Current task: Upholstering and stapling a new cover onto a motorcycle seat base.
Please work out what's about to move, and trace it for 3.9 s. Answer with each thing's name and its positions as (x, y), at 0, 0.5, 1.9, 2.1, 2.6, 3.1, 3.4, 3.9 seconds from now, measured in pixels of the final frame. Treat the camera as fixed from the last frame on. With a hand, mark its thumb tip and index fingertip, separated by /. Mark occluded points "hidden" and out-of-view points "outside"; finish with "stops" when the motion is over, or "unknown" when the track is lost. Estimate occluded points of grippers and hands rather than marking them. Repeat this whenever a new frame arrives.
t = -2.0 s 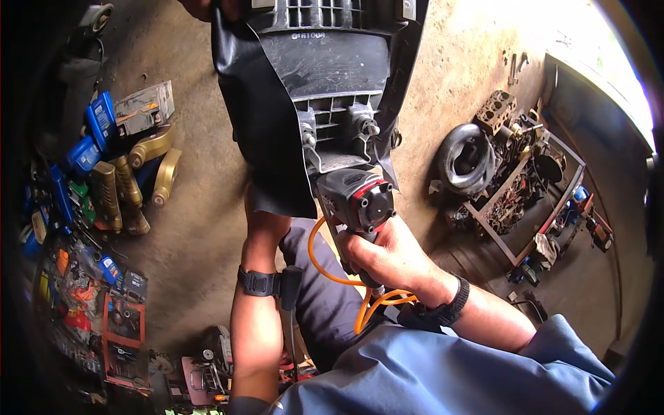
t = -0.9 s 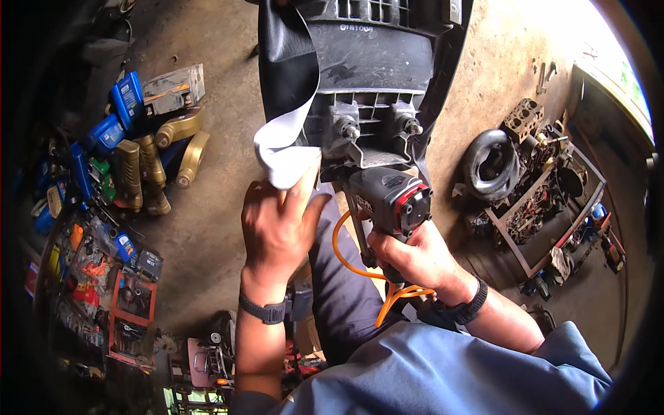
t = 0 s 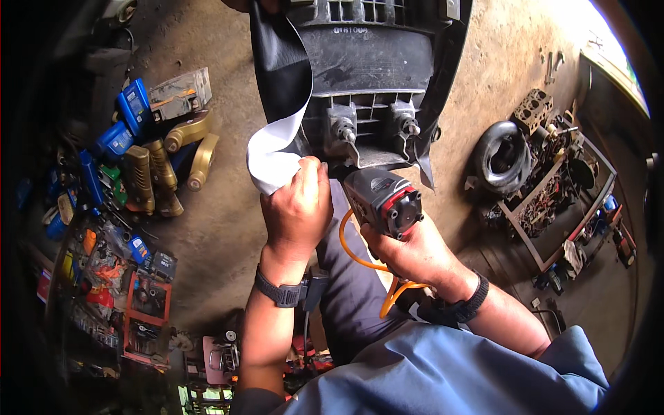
motorcycle seat with black vinyl cover: (360, 33) (365, 37) (403, 22) (403, 24) (566, 63) (589, 148) (432, 83) (373, 54)
black and red pneumatic staple gun: (383, 211) (473, 234) (395, 141) stops
orange coiled air hose: (386, 278) (468, 199) (363, 62) stops
left hand: (322, 170)/(318, 170) (326, 204)/(324, 152) outside/(397, 1) outside (561, 8)/outside unknown
right hand: (366, 233)/(363, 221) (469, 268)/(464, 224) (449, 124)/(410, 104) (426, 127)/(413, 76) (446, 362)/(485, 196) (534, 189)/(489, 156) (529, 128)/(472, 76) (479, 85)/(436, 37)

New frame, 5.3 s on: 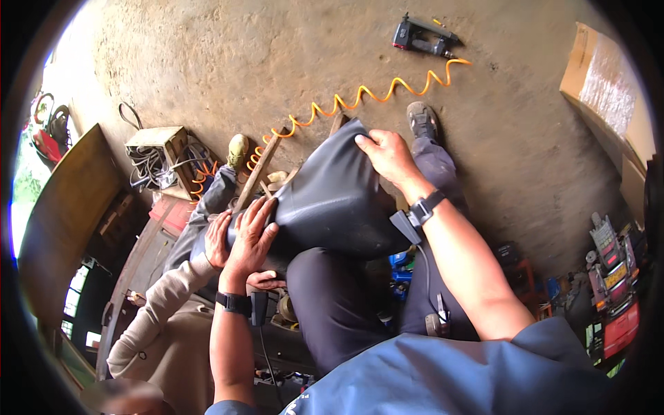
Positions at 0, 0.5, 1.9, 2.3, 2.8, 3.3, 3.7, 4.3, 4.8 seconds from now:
motorcycle seat with black vinyl cover: (306, 213) (322, 214) (318, 213) (307, 215) (289, 217) (288, 220) (323, 205) (346, 206) (342, 200)
left hand: (277, 228)/(271, 201) (334, 173)/(333, 178) (325, 204)/(329, 179) (307, 210)/(314, 175) (293, 211)/(290, 197) (302, 212)/(304, 199) (317, 208)/(322, 184) (332, 202)/(329, 186) (335, 186)/(328, 177)
right hand: (358, 138)/(371, 150) (370, 145)/(379, 157) (350, 177)/(338, 162) (349, 186)/(336, 170) (338, 189)/(324, 175) (329, 191)/(325, 184) (342, 182)/(324, 166) (353, 164)/(344, 163) (350, 174)/(344, 177)

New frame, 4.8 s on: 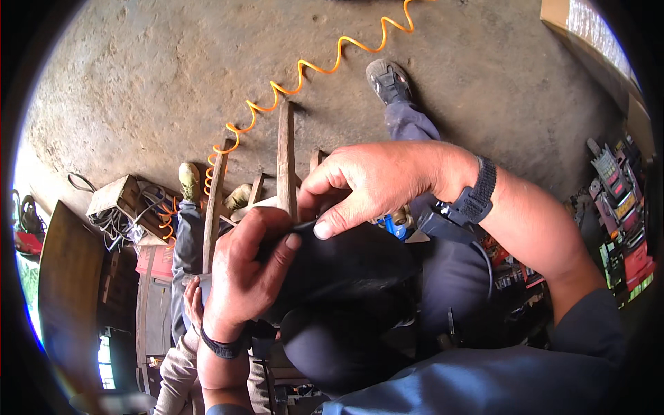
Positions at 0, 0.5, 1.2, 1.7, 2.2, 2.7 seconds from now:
motorcycle seat with black vinyl cover: (316, 268) (314, 271) (292, 267) (284, 269) stops
left hand: (300, 242)/(285, 231) (304, 213)/(300, 209) (280, 226)/(272, 223) (250, 265)/(247, 244) (260, 257)/(252, 242) (258, 230)/(258, 231)
right hand: (314, 235)/(308, 228) (312, 235)/(322, 217) (314, 200)/(335, 214) (316, 201)/(340, 214) (313, 202)/(331, 215) (287, 237)/(316, 221)

